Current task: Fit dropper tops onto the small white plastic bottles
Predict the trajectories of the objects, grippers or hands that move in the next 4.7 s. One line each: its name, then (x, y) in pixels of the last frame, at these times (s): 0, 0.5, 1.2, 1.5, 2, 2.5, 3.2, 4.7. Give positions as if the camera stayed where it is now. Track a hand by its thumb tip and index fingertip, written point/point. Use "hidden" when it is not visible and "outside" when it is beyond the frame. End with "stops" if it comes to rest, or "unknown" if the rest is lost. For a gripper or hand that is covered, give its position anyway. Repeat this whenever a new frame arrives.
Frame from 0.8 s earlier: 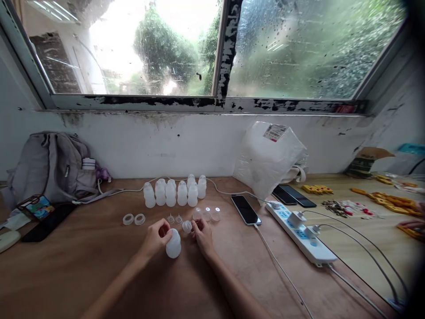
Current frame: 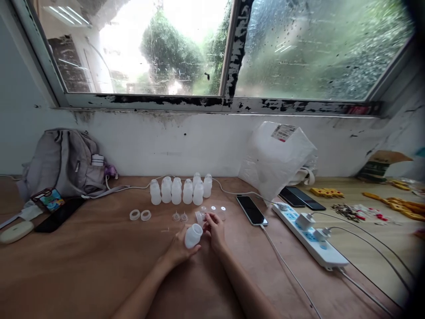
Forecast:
white plastic bottle: (193, 236) (190, 236) (191, 238) (189, 236) (189, 236) (188, 235) (190, 235) (183, 232)
screw collar with clear teat: (200, 218) (198, 225) (200, 230) (199, 228) (197, 228) (194, 227) (195, 224) (197, 227)
clear plastic cap: (203, 210) (203, 210) (203, 210) (203, 210) (203, 210) (203, 210) (203, 210) (206, 219)
left hand: (199, 247)/(195, 231) (195, 244)/(190, 228) (194, 248)/(193, 231) (194, 246)/(192, 228) (194, 243)/(190, 225) (196, 245)/(190, 227) (197, 241)/(194, 227) (187, 233)/(185, 225)
right hand: (207, 214)/(206, 216) (205, 217)/(203, 216) (203, 217)/(212, 229) (204, 219)/(203, 222) (204, 219)/(202, 222) (196, 225)/(194, 219) (196, 224)/(194, 217) (204, 219)/(207, 221)

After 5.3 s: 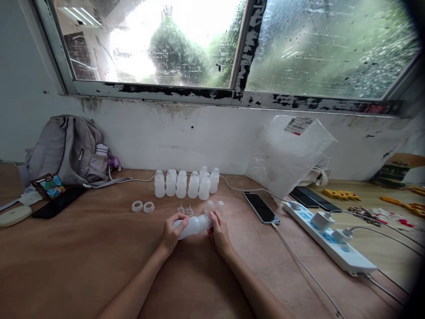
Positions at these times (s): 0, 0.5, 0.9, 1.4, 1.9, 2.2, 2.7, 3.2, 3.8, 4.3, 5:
white plastic bottle: (188, 227) (190, 236) (191, 223) (194, 216) (202, 185) (204, 184) (205, 184) (205, 183) (194, 181) (193, 174) (184, 166)
screw collar with clear teat: (204, 222) (206, 228) (205, 216) (203, 206) (206, 177) hidden hidden hidden hidden hidden hidden
clear plastic cap: (210, 220) (212, 228) (211, 215) (206, 203) (207, 175) hidden hidden hidden hidden hidden hidden
left hand: (188, 218)/(190, 221) (183, 223)/(189, 231) (191, 220)/(192, 216) (193, 225)/(191, 207) (177, 209)/(175, 199) (177, 209)/(175, 200) (177, 210)/(176, 201) (177, 211)/(177, 201) (178, 210)/(177, 201) (178, 211)/(180, 207) (177, 212)/(181, 212)
right hand: (210, 214)/(208, 222) (213, 220)/(209, 227) (213, 211)/(209, 211) (193, 218)/(197, 210) (197, 185)/(204, 179) (191, 193)/(197, 187) (192, 189)/(198, 184) (191, 187)/(198, 180) (190, 181)/(199, 172) (185, 165)/(185, 166) (190, 157)/(189, 157)

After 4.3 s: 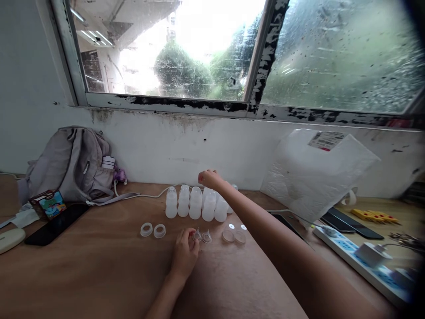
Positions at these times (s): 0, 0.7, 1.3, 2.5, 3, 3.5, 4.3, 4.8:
white plastic bottle: (208, 191) (198, 182) (209, 187) stops
white plastic bottle: hidden hidden (219, 215) (186, 223) stops
white screw collar ring: (159, 231) (159, 231) hidden (169, 232) (175, 227) (208, 254) (204, 254) (208, 252)
clear silicone teat: (207, 237) (207, 237) (207, 237) (207, 237) (207, 238) (208, 248) (206, 253) (208, 251)
left hand: (195, 239)/(197, 233) (194, 239)/(198, 240) (172, 234)/(174, 226) (171, 236)/(168, 229) (180, 231)/(174, 219) (211, 262)/(211, 244) (205, 252)/(205, 252) (204, 242)/(201, 236)
right hand: (200, 182)/(200, 182) (205, 172)/(204, 173) (226, 200)/(227, 204) (189, 206)/(193, 217) (208, 243)/(207, 238) (216, 256)/(210, 243) (219, 253)/(213, 247) (216, 253)/(211, 252)

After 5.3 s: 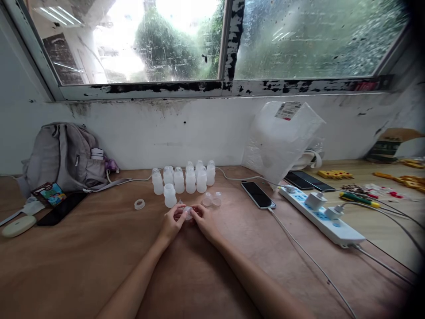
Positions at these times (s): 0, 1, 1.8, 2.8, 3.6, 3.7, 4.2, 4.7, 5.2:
clear silicone teat: (188, 213) (187, 212) (186, 213) (188, 213) (189, 212) (190, 212) (191, 213) (195, 211) (196, 212)
left hand: (187, 212)/(187, 207) (186, 217)/(187, 209) (187, 213)/(187, 209) (187, 213)/(186, 215) (185, 215)/(185, 211) (187, 218)/(188, 210) (192, 219)/(189, 211) (183, 210)/(178, 201) (174, 204)/(166, 194)
right hand: (191, 210)/(189, 209) (191, 215)/(188, 209) (190, 212)/(189, 210) (189, 212)/(189, 215) (192, 206)/(190, 207) (192, 206)/(192, 210) (193, 207)/(195, 213) (196, 204)/(196, 211) (196, 202)/(198, 211)

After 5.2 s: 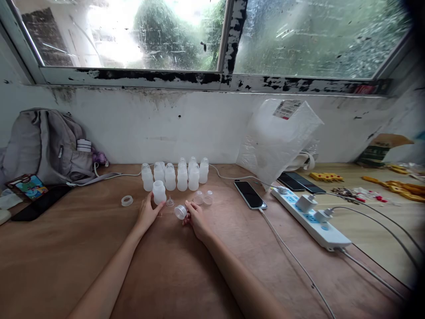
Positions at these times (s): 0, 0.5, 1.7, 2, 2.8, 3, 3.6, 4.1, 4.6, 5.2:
white plastic bottle: (159, 193) (157, 192) (171, 213) (170, 212) (171, 213) (170, 214) (172, 210) (177, 211) (188, 221) (189, 221)
white screw collar ring: (180, 212) (179, 210) (188, 208) (187, 206) (188, 207) (188, 208) (185, 201) (190, 204) (197, 209) (197, 209)
clear silicone teat: (185, 212) (183, 210) (194, 206) (193, 205) (193, 205) (193, 206) (191, 198) hidden hidden hidden
left hand: (163, 201)/(156, 191) (161, 199)/(155, 194) (168, 214)/(169, 210) (167, 213)/(168, 210) (168, 212)/(170, 212) (168, 212)/(170, 212) (168, 206)/(171, 209) (180, 219)/(175, 208) (190, 224)/(193, 224) (193, 232)/(190, 215)
right hand: (186, 201)/(187, 210) (186, 201)/(186, 208) (195, 197)/(200, 209) (195, 197)/(196, 205) (195, 199)/(198, 206) (195, 199)/(201, 208) (190, 205)/(187, 196) (192, 200)/(189, 199) (193, 199)/(192, 198) (194, 199)/(194, 200)

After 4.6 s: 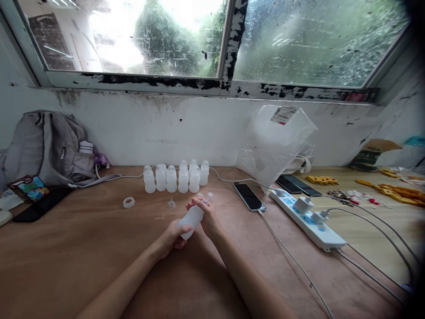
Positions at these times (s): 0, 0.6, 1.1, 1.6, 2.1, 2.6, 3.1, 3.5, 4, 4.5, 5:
white plastic bottle: (190, 222) (191, 222) (191, 223) (188, 219) (178, 213) (174, 211) (173, 213) (174, 215) (173, 223) (172, 208) (178, 146)
white screw collar ring: (199, 211) (198, 211) (198, 213) (199, 209) (192, 207) (189, 206) (189, 208) (190, 213) (189, 222) (188, 208) (192, 149)
clear plastic cap: (200, 196) (200, 196) (200, 196) (200, 196) (200, 196) (197, 202) (196, 207) (197, 213) (197, 222) (195, 209) (198, 152)
left hand: (192, 225)/(195, 226) (195, 233)/(192, 217) (195, 234)/(192, 221) (192, 229)/(187, 215) (178, 212)/(176, 208) (173, 210)/(171, 206) (172, 211)/(171, 207) (172, 212)/(172, 211) (168, 214)/(169, 218) (160, 202)/(161, 200) (160, 204)/(160, 203)
right hand: (196, 200)/(194, 200) (196, 201)/(196, 202) (195, 202)/(196, 201) (204, 196)/(200, 192) (210, 198)/(214, 189) (195, 201)/(198, 196) (198, 200)/(199, 204) (196, 203)/(193, 212) (196, 211)/(198, 222) (193, 206)/(193, 205) (188, 151)/(192, 143)

